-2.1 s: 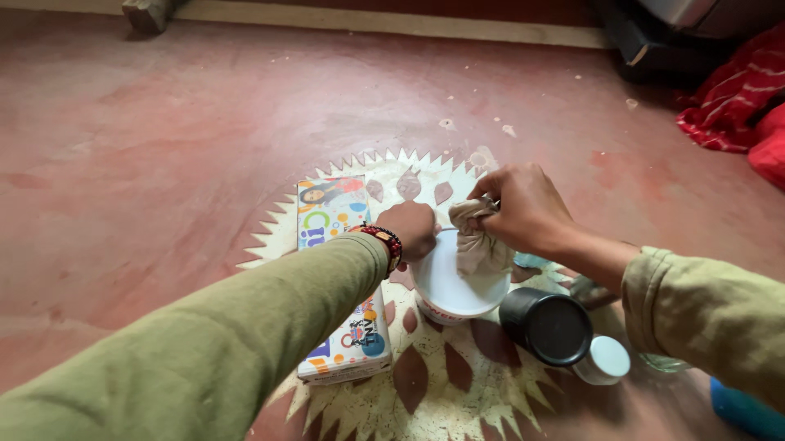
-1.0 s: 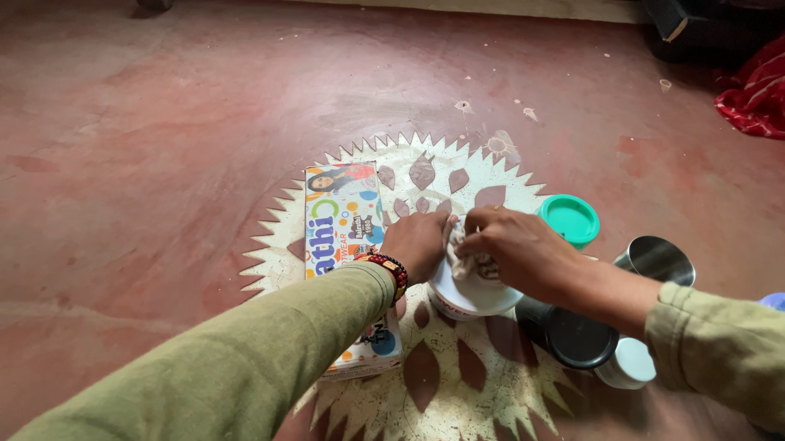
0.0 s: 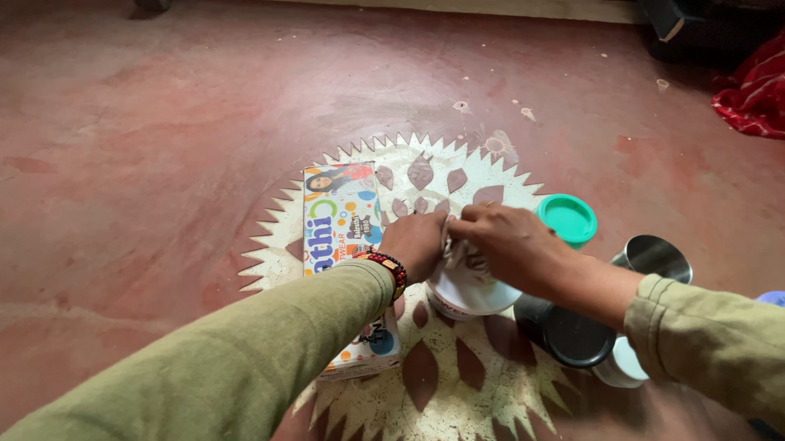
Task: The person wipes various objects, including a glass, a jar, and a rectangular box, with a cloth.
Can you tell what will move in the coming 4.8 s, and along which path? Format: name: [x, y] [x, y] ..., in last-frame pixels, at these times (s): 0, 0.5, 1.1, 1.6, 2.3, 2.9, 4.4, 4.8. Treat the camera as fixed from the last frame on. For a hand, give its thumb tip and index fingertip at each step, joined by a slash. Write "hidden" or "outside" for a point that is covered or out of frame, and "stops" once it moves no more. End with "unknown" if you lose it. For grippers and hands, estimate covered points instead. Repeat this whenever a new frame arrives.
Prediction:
beige wiping cloth: [466, 255] [470, 258] [464, 246] [469, 257] [462, 245] [481, 238] [481, 245] [464, 261]
left hand: [440, 242]/[439, 232] [452, 220]/[442, 231] [450, 223]/[441, 230] [451, 222]/[441, 230] [451, 229]/[444, 230] [452, 221]/[442, 228] stops
right hand: [480, 247]/[450, 230] [488, 274]/[456, 253] [493, 239]/[456, 244] [496, 262]/[461, 251] [480, 249]/[455, 242] [501, 241]/[476, 235] [507, 245]/[481, 246] [490, 260]/[465, 266]

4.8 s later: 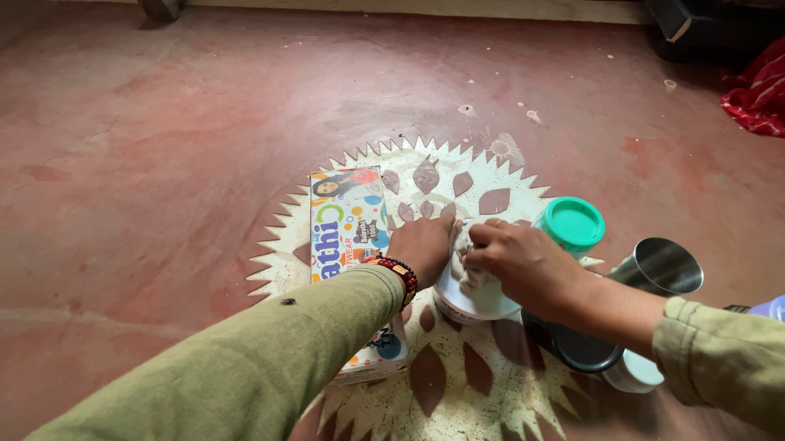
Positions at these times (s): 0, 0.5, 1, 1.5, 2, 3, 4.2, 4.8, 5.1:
beige wiping cloth: [470, 265] [483, 256] [432, 192] [390, 220] [476, 92] hidden hidden outside outside
colorful Bairathi cardboard box: [353, 262] [353, 262] [353, 262] [355, 272] [390, 141] hidden hidden hidden hidden
left hand: [457, 223]/[447, 230] [455, 225]/[442, 233] [402, 214]/[395, 205] [363, 225]/[318, 215] [399, 82]/[329, 86] unknown
right hand: [495, 263]/[471, 270] [504, 258]/[476, 257] [430, 190]/[424, 175] [385, 224]/[399, 198] [484, 109]/[472, 77] unknown

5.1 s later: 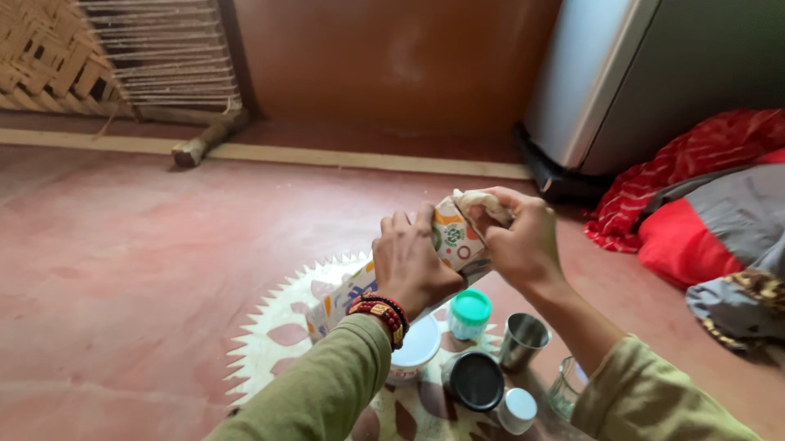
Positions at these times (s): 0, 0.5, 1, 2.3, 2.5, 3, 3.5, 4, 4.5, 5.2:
beige wiping cloth: [481, 206] [513, 255] [504, 271] [483, 274] [488, 273] [485, 269] [453, 269] [449, 272] [474, 263] [497, 253]
colorful Bairathi cardboard box: [405, 269] [405, 280] [411, 301] [409, 308] [410, 310] [412, 308] [414, 307] [414, 305] [409, 306] [414, 301]
left hand: [459, 273]/[431, 221] [463, 297]/[467, 246] [501, 328]/[480, 246] [463, 306]/[439, 272] [458, 272]/[438, 265] [442, 261]/[434, 273] [440, 263]/[431, 275] [438, 259]/[424, 282] [437, 259]/[428, 282] [439, 257]/[419, 275]
right hand: [477, 211]/[471, 203] [514, 256]/[511, 260] [505, 264]/[501, 258] [494, 270]/[490, 256] [502, 268]/[499, 255] [488, 280]/[488, 258] [461, 300]/[438, 266] [447, 295]/[442, 268] [486, 274]/[477, 255] [502, 254]/[506, 245]

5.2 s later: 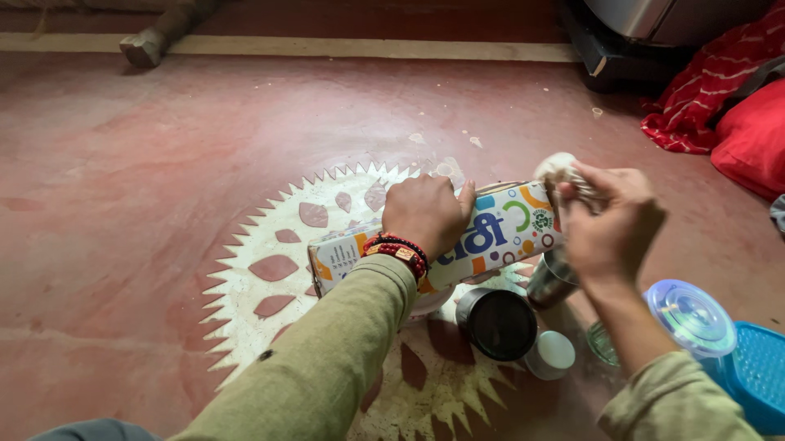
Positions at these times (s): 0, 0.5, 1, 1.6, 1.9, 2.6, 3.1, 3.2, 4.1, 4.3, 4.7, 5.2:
beige wiping cloth: [561, 176] [493, 197] [482, 205] [513, 194] [484, 197] [494, 190] [488, 196] [492, 190] [537, 183] [538, 184] [574, 172] [633, 168]
colorful Bairathi cardboard box: [435, 245] [429, 245] [429, 242] [428, 242] [426, 241] [428, 240] [431, 236] [430, 235] [426, 235] [429, 238] [450, 203] [547, 250]
left hand: [472, 184]/[443, 209] [471, 184]/[440, 206] [469, 182]/[439, 204] [470, 181]/[439, 207] [465, 180]/[436, 212] [469, 180]/[439, 201] [468, 175]/[438, 196] [469, 177]/[438, 197] [504, 229]/[469, 207] [504, 272]/[484, 169] [500, 202]/[442, 143] [601, 230]/[519, 191]
right hand: [569, 179]/[577, 164] [524, 221]/[503, 190] [501, 234]/[483, 198] [505, 210]/[514, 189] [495, 236]/[479, 190] [518, 230]/[493, 182] [497, 240]/[478, 193] [516, 234]/[492, 185] [554, 214]/[544, 172] [552, 214]/[545, 172] [568, 191]/[575, 168] [632, 174]/[610, 160]

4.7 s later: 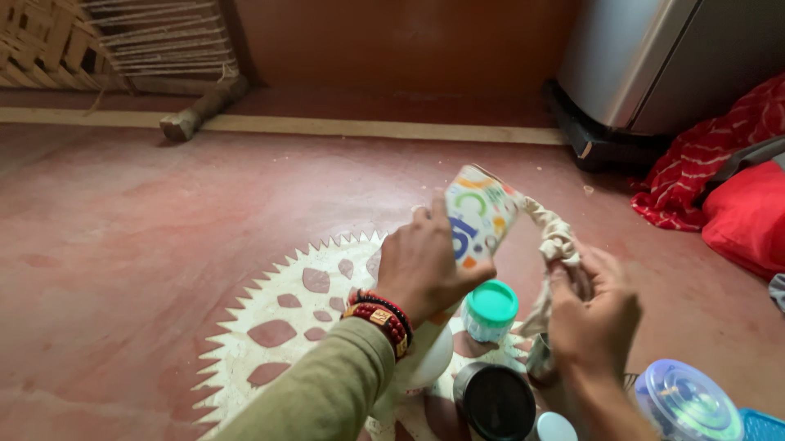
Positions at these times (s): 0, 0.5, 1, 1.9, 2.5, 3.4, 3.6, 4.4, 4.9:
beige wiping cloth: [556, 245] [610, 243] [525, 281] [556, 266] [576, 257] [578, 286] [570, 283] [559, 323] [566, 339]
colorful Bairathi cardboard box: [444, 269] [530, 318] [495, 241] [488, 244] [516, 267] [469, 228] [476, 234] [496, 282] [503, 315]
left hand: [489, 270]/[437, 216] [576, 301]/[504, 262] [539, 233]/[456, 145] [445, 165]/[435, 197] [528, 258]/[438, 236] [520, 247]/[415, 223] [505, 251]/[423, 211] [500, 268]/[470, 228] [523, 315]/[501, 239]
right hand: [551, 262]/[557, 242] [609, 248]/[589, 235] [521, 288]/[506, 267] [553, 286]/[513, 286] [602, 270]/[563, 256] [578, 284]/[572, 268] [572, 285]/[562, 267] [564, 265]/[522, 260] [590, 287]/[564, 279]

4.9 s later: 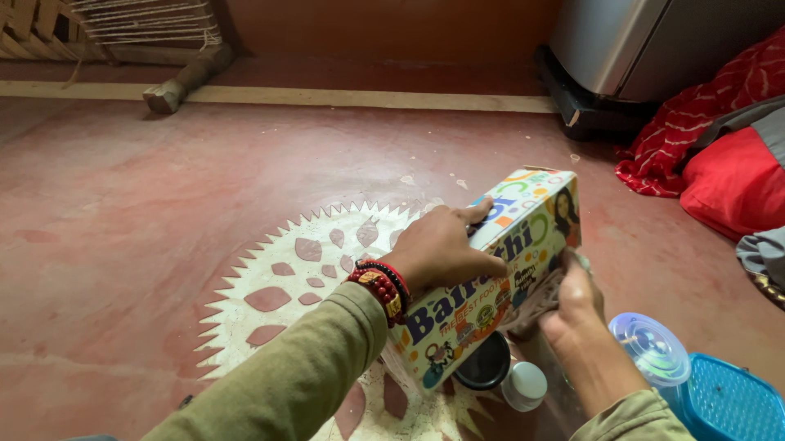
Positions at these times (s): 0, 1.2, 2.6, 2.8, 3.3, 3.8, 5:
beige wiping cloth: [546, 300] [533, 239] [507, 229] [494, 227] [457, 244] [473, 235] [499, 236]
colorful Bairathi cardboard box: [485, 276] [421, 246] [410, 266] [411, 266] [413, 270] stops
left hand: [502, 274]/[485, 204] [424, 262]/[440, 193] [450, 245]/[420, 213] [450, 245]/[419, 213] [436, 249]/[422, 212] stops
right hand: [570, 251]/[547, 245] [524, 229]/[541, 207] [496, 230]/[508, 224] [486, 228]/[493, 214] [459, 251]/[460, 231] [488, 249]/[471, 223] [511, 251]/[496, 221]

